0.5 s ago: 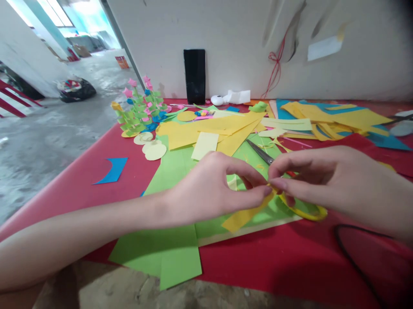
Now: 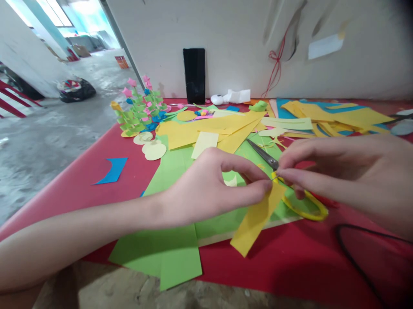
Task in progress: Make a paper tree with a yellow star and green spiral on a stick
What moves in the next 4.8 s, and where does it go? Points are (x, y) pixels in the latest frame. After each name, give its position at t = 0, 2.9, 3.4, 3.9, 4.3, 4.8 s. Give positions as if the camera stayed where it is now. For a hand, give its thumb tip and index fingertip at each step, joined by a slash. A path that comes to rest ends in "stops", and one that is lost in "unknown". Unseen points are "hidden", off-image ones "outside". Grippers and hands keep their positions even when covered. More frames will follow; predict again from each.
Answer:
yellow paper strip: (258, 215) (255, 235) (258, 221) (258, 230) (248, 226) (241, 214)
thin wooden stick: (271, 181) (273, 207) (278, 193) (280, 192) (274, 189) (270, 193)
left hand: (266, 185)/(271, 194) (283, 216)/(276, 217) (282, 194)/(280, 202) (280, 199)/(281, 206) (270, 194)/(270, 201) (272, 202)/(263, 201)

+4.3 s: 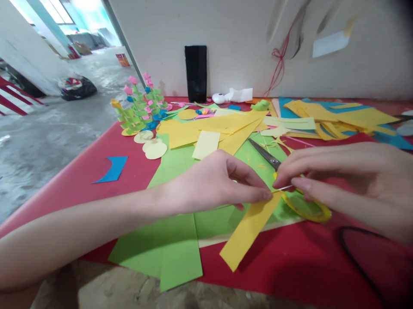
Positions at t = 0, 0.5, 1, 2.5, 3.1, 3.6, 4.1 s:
yellow paper strip: (250, 228) (242, 215) (247, 207) (244, 211) (255, 239) (253, 230) (256, 232)
thin wooden stick: (277, 191) (272, 194) (270, 187) (271, 189) (258, 195) (264, 192) (251, 204)
left hand: (273, 196)/(273, 202) (275, 204)/(266, 202) (277, 188)/(270, 196) (282, 197)/(279, 196) (283, 191)/(294, 201) (280, 193)/(283, 202) (282, 203)/(279, 202)
right hand: (294, 182)/(282, 190) (275, 198)/(273, 198) (284, 185)/(285, 188) unknown

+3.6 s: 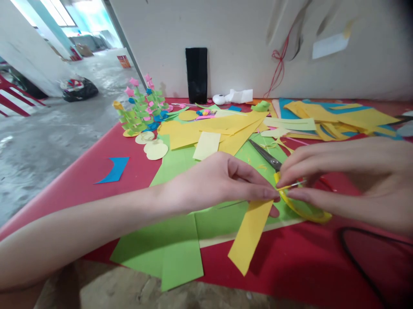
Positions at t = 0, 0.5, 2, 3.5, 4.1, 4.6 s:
yellow paper strip: (253, 230) (257, 232) (283, 216) (263, 182) (284, 181) (275, 177)
thin wooden stick: (265, 193) (251, 205) (271, 181) (258, 175) (274, 175) (272, 173)
left hand: (280, 194)/(283, 202) (282, 204)/(279, 203) (287, 188)/(286, 186) (284, 197)/(250, 187) (268, 162)/(302, 167) (270, 162)/(279, 163)
right hand: (286, 193)/(286, 190) (286, 189)/(289, 195) (302, 158)/(294, 146) (272, 192)/(270, 209) (274, 185)/(283, 208) (279, 184)/(280, 203)

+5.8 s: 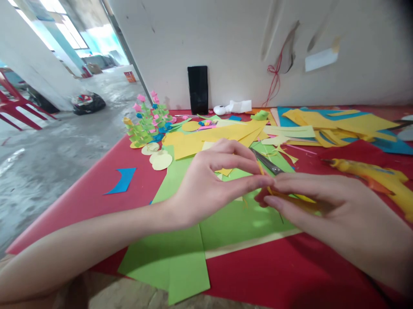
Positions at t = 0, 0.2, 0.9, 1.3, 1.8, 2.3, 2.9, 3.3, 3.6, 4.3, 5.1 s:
yellow paper strip: (272, 191) (273, 192) (269, 186) (282, 194) (281, 198) (289, 189) (302, 187) (308, 183) (305, 181) (302, 173) (295, 175)
thin wooden stick: (270, 191) (270, 191) (267, 183) (260, 179) (257, 180) (246, 171) (249, 175) (255, 172) (254, 171) (252, 170) (256, 175)
left hand: (274, 184)/(272, 186) (274, 183)/(271, 185) (274, 182)/(285, 183) (271, 187)/(263, 188) (271, 185)/(255, 188) (270, 177)/(251, 181) (273, 180)/(254, 186) (273, 174)/(248, 183) (271, 170)/(247, 185) (272, 177)/(269, 158) (264, 175)/(266, 181)
right hand: (269, 194)/(267, 207) (267, 196)/(264, 200) (277, 186)/(271, 199) (279, 191)/(261, 195) (280, 192)/(269, 199) (284, 189)/(284, 190) (288, 186)/(293, 187) (292, 186)/(295, 184) (294, 186)/(291, 183) (298, 179)/(297, 179) (291, 179)/(292, 177)

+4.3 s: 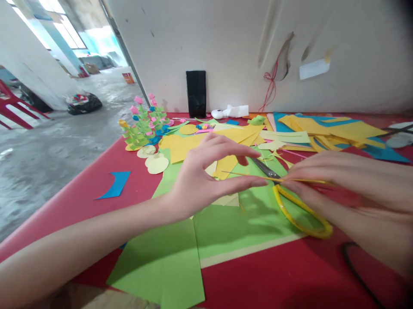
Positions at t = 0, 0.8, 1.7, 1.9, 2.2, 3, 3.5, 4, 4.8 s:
yellow paper strip: (298, 180) (291, 182) (295, 183) (295, 183) (292, 185) (288, 188) (291, 189) (284, 183) (265, 187)
thin wooden stick: (248, 176) (253, 181) (256, 182) (256, 182) (255, 181) (251, 181) (250, 182) (243, 176) (249, 185)
left hand: (268, 184)/(266, 165) (261, 182)/(263, 188) (268, 187)/(256, 192) (270, 185)/(256, 194) (269, 184)/(254, 196) (272, 189)/(269, 188) (275, 193)/(272, 194) (270, 177)/(261, 186) (260, 192)/(265, 189)
right hand: (294, 186)/(293, 187) (288, 187)/(289, 185) (295, 186)/(288, 183) (296, 186)/(287, 182) (299, 190)/(285, 190) (300, 193)/(283, 194) (308, 199)/(287, 191) (298, 189)/(282, 184) (265, 196)/(266, 209)

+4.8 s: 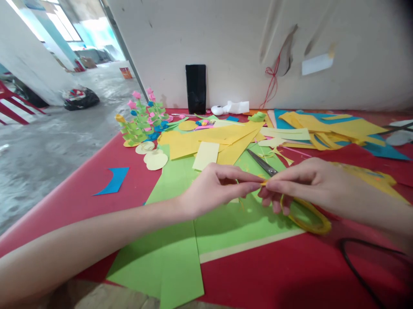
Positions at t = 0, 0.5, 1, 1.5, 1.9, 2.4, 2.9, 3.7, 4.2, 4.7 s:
yellow paper strip: (265, 184) (260, 183) (256, 186) (256, 188) (258, 188) (258, 184) (256, 177) (254, 181) (256, 184) (255, 185)
thin wooden stick: (248, 181) (243, 183) (242, 186) (239, 189) (242, 190) (243, 185) (243, 180) (244, 183) stops
yellow hot glue gun: (368, 177) (368, 177) (368, 177) (368, 177) (368, 177) (368, 177) (368, 177) (368, 177) (373, 182) (409, 164)
left hand: (260, 188)/(265, 186) (254, 187)/(256, 187) (253, 189)/(255, 188) (254, 192)/(249, 197) (253, 192)/(251, 197) (254, 187)/(258, 188) (250, 180)/(254, 182) (251, 184)/(251, 187) (252, 187)/(250, 189) (249, 187)/(249, 190)
right hand: (265, 192)/(266, 205) (263, 198)/(260, 200) (260, 190)/(259, 189) (258, 189)/(259, 190) (258, 186)/(258, 189) (259, 185)/(258, 185) (261, 183)/(260, 179) (257, 181)/(258, 187) (378, 190)/(412, 207) (403, 192)/outside

